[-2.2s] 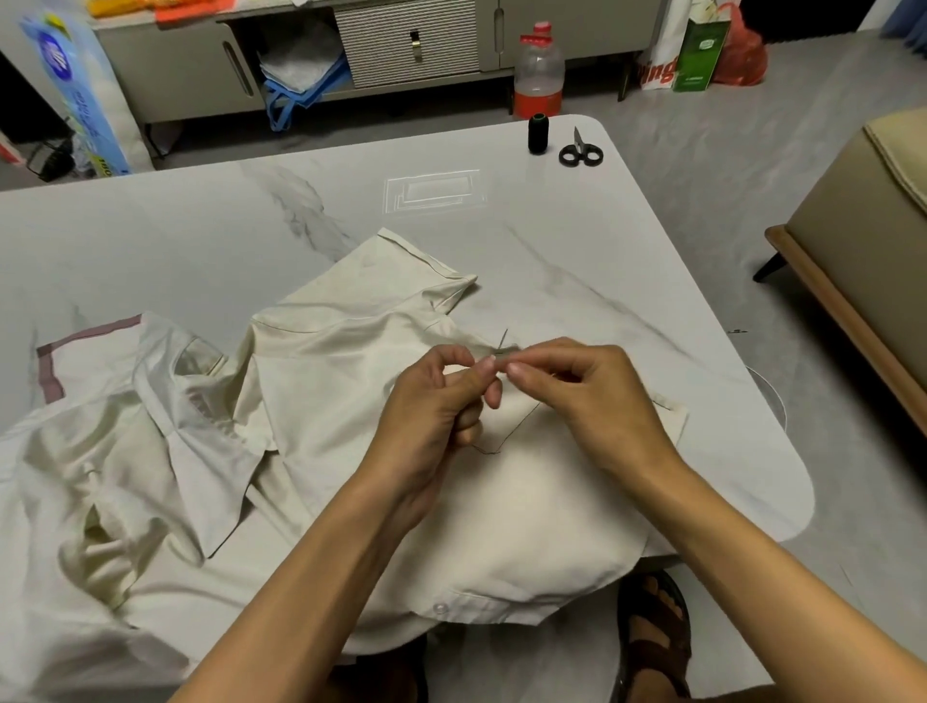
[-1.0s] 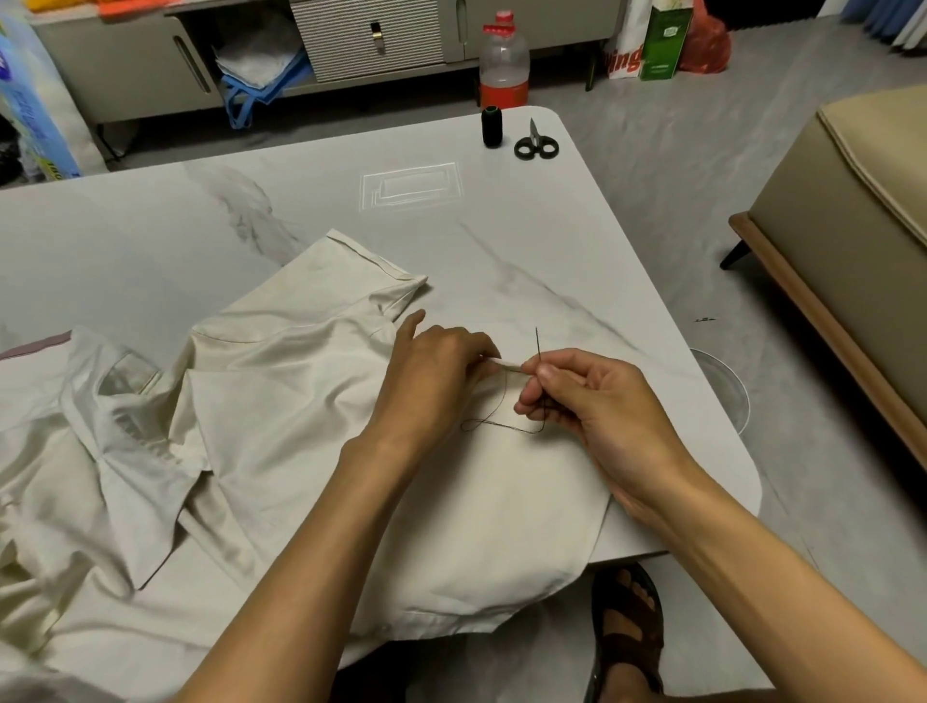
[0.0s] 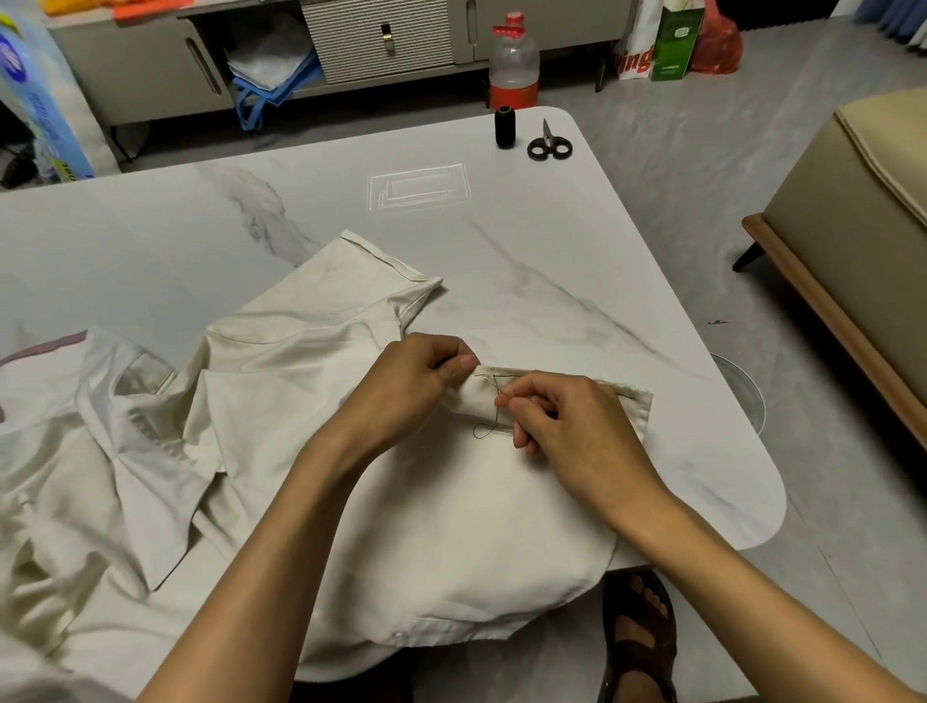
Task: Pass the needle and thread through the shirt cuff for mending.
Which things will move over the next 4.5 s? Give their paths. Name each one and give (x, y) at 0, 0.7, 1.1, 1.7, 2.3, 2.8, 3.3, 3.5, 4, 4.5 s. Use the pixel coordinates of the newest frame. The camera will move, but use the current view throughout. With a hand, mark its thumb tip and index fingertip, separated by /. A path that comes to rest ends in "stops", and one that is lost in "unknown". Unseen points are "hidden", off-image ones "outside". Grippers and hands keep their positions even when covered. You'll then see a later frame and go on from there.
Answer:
sewing needle with black thread: (495, 388) (492, 389) (492, 389) (497, 387) (503, 382) (512, 383) (505, 367) (501, 360) (511, 366) (559, 317)
left hand: (468, 360)/(468, 388) (465, 360)/(469, 387) (465, 361)/(468, 387) (475, 362)/(472, 385) (490, 369)/(481, 376) (495, 375)/(490, 374) (498, 376)/(490, 376) (491, 370)/(484, 368) (500, 372)/(488, 369) (493, 382)/(483, 380)
right hand: (513, 396)/(499, 415) (512, 397)/(493, 415) (516, 397)/(494, 412) (515, 394)/(499, 417) (515, 389)/(496, 407) (528, 397)/(525, 379) (518, 378)/(521, 377) (557, 333)/(550, 341) (505, 378)/(502, 389) (561, 317)/(547, 323)

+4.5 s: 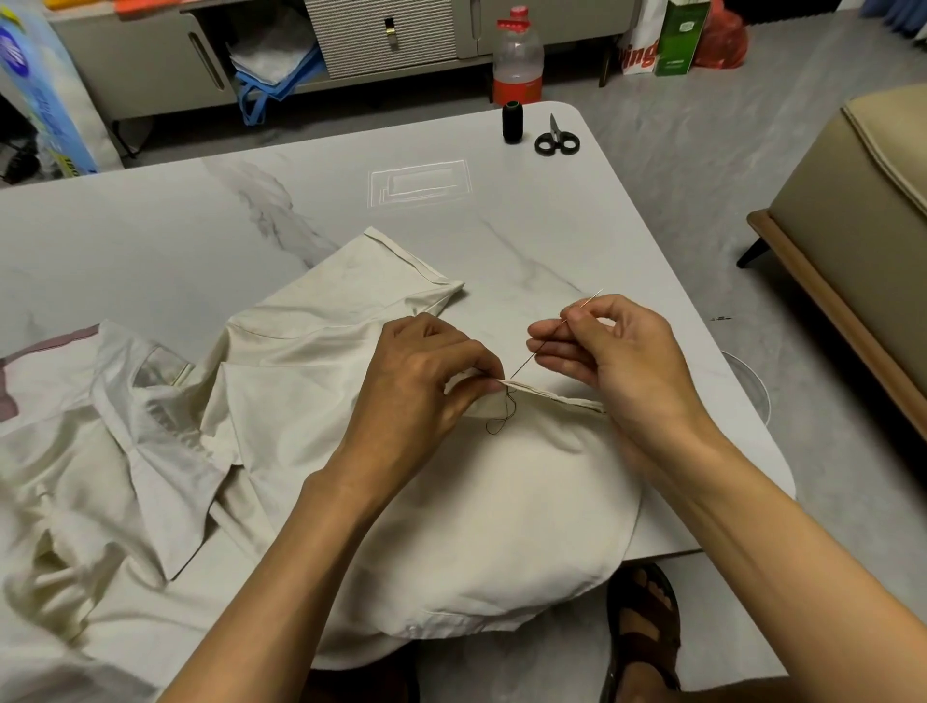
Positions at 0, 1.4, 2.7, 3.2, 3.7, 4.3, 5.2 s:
cream white shirt: (304, 438) (262, 470) (242, 469) (247, 467) (251, 467) stops
sewing needle with black thread: (569, 313) (558, 336) (410, 420) (411, 420) (416, 420) (430, 418) (446, 372)
left hand: (503, 377)/(494, 376) (381, 417)/(403, 408) (413, 449)/(407, 396) (418, 449)/(413, 393) (425, 453)/(421, 393) (443, 452)/(448, 383) (402, 402)/(407, 369)
right hand: (571, 313)/(557, 319) (557, 366)/(537, 371) (438, 419)/(401, 410) (442, 421)/(402, 419) (444, 417)/(409, 419) (446, 418)/(431, 414) (484, 364)/(495, 346)

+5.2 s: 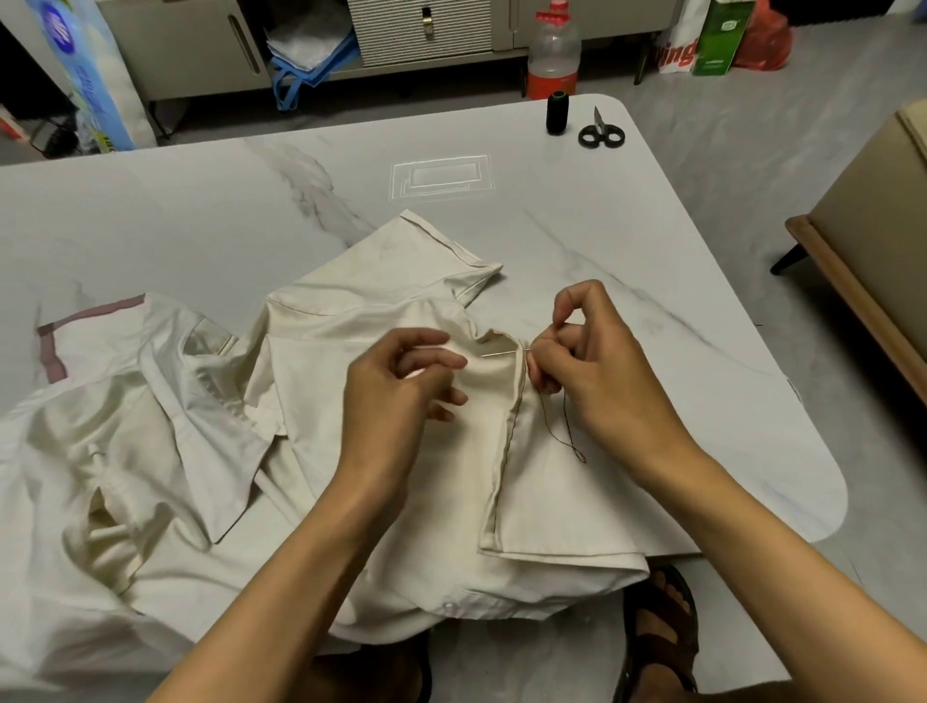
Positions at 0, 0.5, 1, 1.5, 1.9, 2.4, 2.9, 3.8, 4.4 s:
cream white shirt: (316, 432) (328, 431) (330, 431) (327, 430) (329, 430) (346, 431) (345, 427) (319, 422) (344, 425)
sewing needle with black thread: (503, 352) (523, 345) (500, 345) (494, 344) (497, 337) (559, 332) (498, 290) (439, 311) (545, 322)
left hand: (454, 380)/(461, 347) (523, 350)/(530, 346) (522, 344)/(527, 365) (522, 350)/(526, 361) (527, 354)/(530, 350) (576, 349)/(579, 346) (503, 297)/(507, 301) (435, 323)/(440, 336) (541, 332)/(518, 335)
right hand: (541, 346)/(555, 328) (535, 345)/(549, 324) (538, 349)/(546, 332) (533, 350)/(544, 335) (539, 341)/(557, 336) (574, 376)/(583, 371) (620, 370)/(619, 347) (642, 344)/(607, 332) (560, 346)/(545, 357)

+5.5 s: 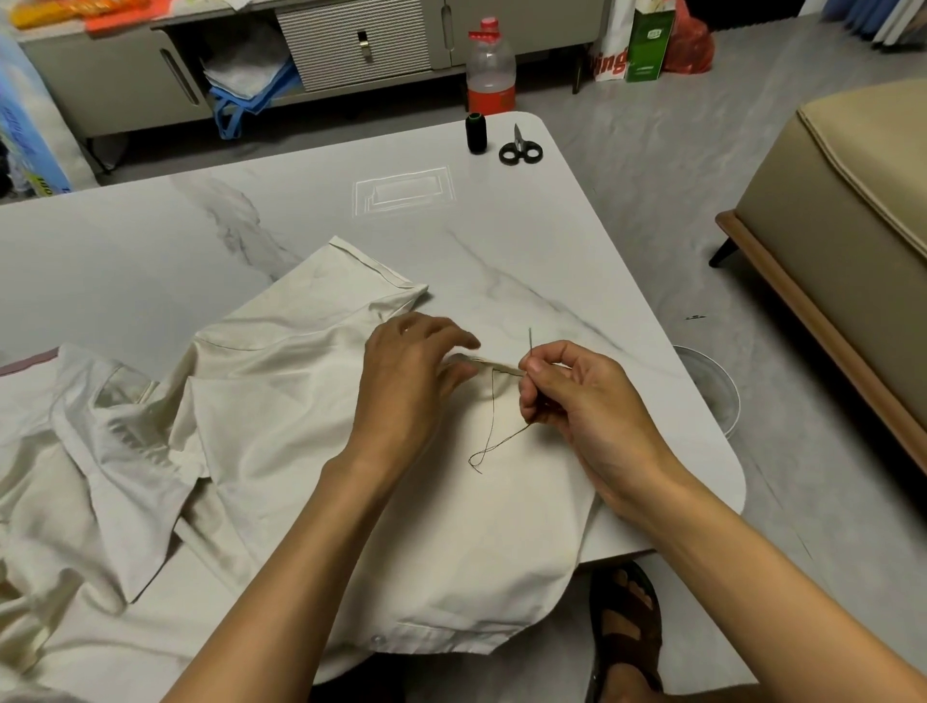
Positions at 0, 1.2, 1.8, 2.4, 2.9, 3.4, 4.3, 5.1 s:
cream white shirt: (278, 449) (258, 448) stops
sewing needle with black thread: (530, 351) (457, 388) (459, 389) (459, 389) (464, 386) (471, 376) (463, 364) (465, 363)
left hand: (475, 360)/(472, 347) (432, 365)/(439, 388) (431, 364)/(437, 390) (432, 363)/(438, 388) (445, 371)/(442, 386) (450, 365)/(443, 376) (456, 372)/(454, 376) (450, 376)/(443, 371)
right hand: (531, 362)/(521, 372) (473, 398)/(467, 414) (478, 400)/(467, 414) (478, 399)/(467, 413) (481, 396)/(466, 410) (478, 382)/(467, 401) (478, 383)/(484, 377) (463, 371)/(456, 382)

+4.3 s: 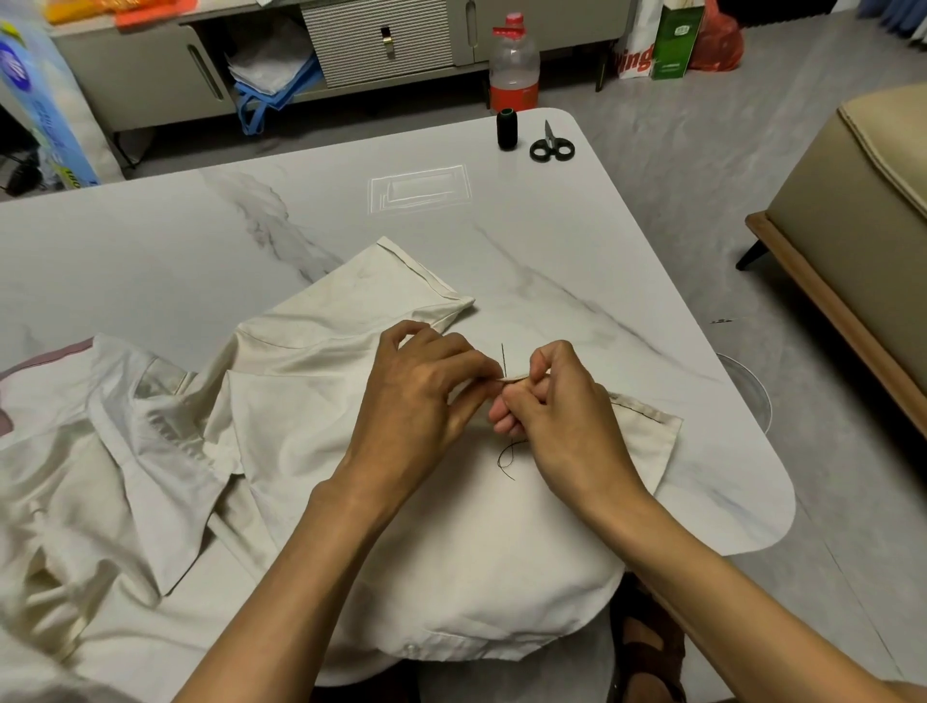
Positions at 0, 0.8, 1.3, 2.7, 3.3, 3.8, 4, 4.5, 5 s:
cream white shirt: (301, 445) (299, 448) (290, 456) (275, 477) (259, 476) (272, 471) (273, 468) (273, 476) (257, 477)
sewing needle with black thread: (504, 365) (506, 364) (550, 294) (526, 293) (448, 358) (587, 262) (639, 253) (558, 296) (446, 416)
left hand: (496, 373)/(493, 377) (490, 377)/(483, 372) (458, 397)/(461, 397) (422, 451)/(417, 425) (418, 442)/(408, 402) (416, 436)/(407, 411) (418, 437)/(406, 412) (423, 433)/(415, 412) (418, 443)/(409, 407)
right hand: (518, 385)/(527, 379) (504, 373)/(498, 383) (554, 313)/(535, 305) (530, 319)/(506, 329) (461, 376)/(446, 389) (571, 289)/(551, 297) (615, 280)/(599, 291) (562, 323)/(539, 335) (455, 403)/(439, 419)

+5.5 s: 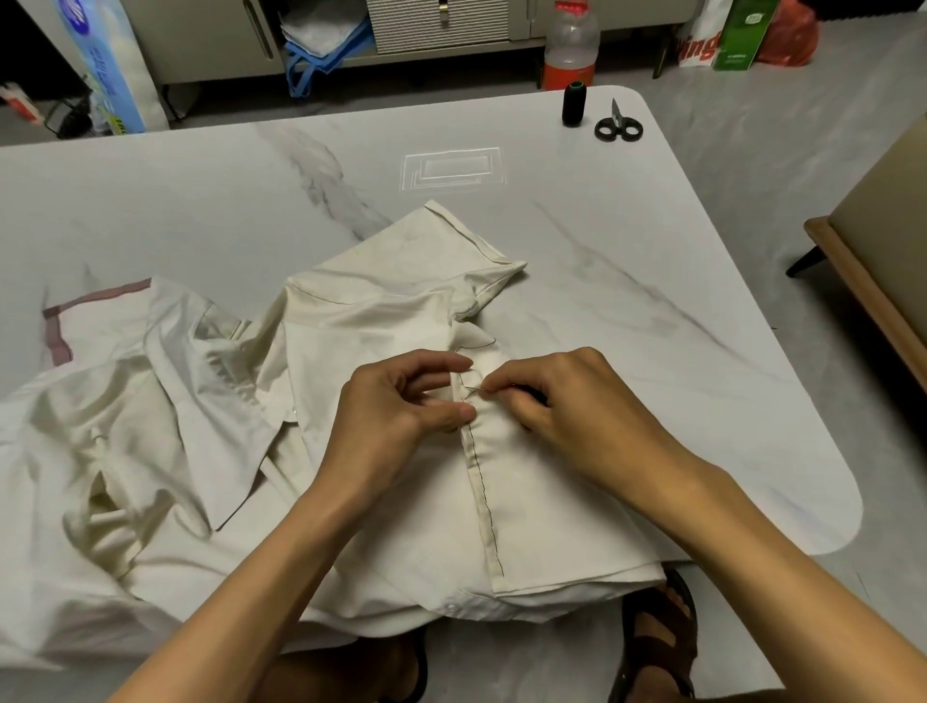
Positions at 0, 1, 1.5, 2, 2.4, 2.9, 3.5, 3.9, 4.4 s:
cream white shirt: (313, 423) (320, 424) (320, 423) (320, 423) (329, 420) (337, 419) (338, 423) (336, 424) (344, 423)
sewing needle with black thread: (477, 388) (486, 394) (497, 384) (490, 385) (518, 342) (510, 335) (497, 335) (504, 332) (482, 293)
left hand: (476, 416)/(469, 367) (488, 424)/(487, 368) (495, 421)/(492, 356) (489, 394)/(491, 328) (522, 371)/(523, 355) (520, 343)/(526, 343) (521, 347)/(525, 347) (520, 344)/(524, 343) (492, 305)/(490, 312)
right hand: (503, 385)/(472, 388) (513, 396)/(477, 391) (515, 370)/(504, 360) (514, 368)/(520, 357) (536, 342)/(558, 315) (533, 342)/(551, 326) (531, 351)/(548, 339) (527, 352)/(552, 344) (604, 350)/(592, 337)

